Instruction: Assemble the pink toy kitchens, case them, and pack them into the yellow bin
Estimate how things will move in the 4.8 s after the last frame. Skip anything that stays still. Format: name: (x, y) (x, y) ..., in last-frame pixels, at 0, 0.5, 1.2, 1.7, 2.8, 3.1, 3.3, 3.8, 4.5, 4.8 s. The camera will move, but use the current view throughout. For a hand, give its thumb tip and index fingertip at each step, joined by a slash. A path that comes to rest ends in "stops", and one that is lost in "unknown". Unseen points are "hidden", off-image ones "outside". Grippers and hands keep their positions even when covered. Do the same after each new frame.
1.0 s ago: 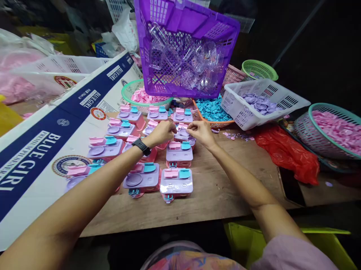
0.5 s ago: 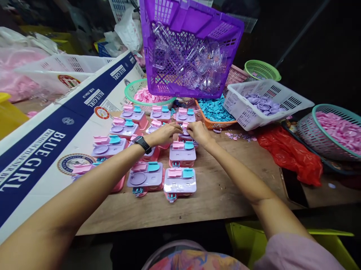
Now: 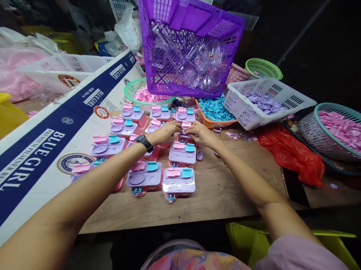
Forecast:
small purple toy plate: (200, 155) (200, 155) (200, 151) (176, 155) stops
small purple toy plate: hidden hidden hidden (220, 155) (220, 155) (218, 155) (218, 153) (167, 187) (169, 185) (173, 185)
left hand: (172, 132)/(183, 136) (171, 133)/(181, 136) (165, 150)/(177, 149) (165, 155)/(177, 155) (161, 159)/(173, 160) (159, 163)/(174, 156) (152, 174)/(167, 165) (151, 207)/(169, 191) (156, 202)/(171, 187) (160, 204)/(176, 187)
right hand: (188, 134)/(183, 135) (189, 136)/(182, 136) (202, 155)/(200, 154) (179, 156)/(178, 157) (186, 158)/(177, 156) (220, 156)/(217, 155) (218, 156)/(214, 154) (179, 195)/(170, 189) (178, 195)/(170, 187) (180, 194)/(175, 191)

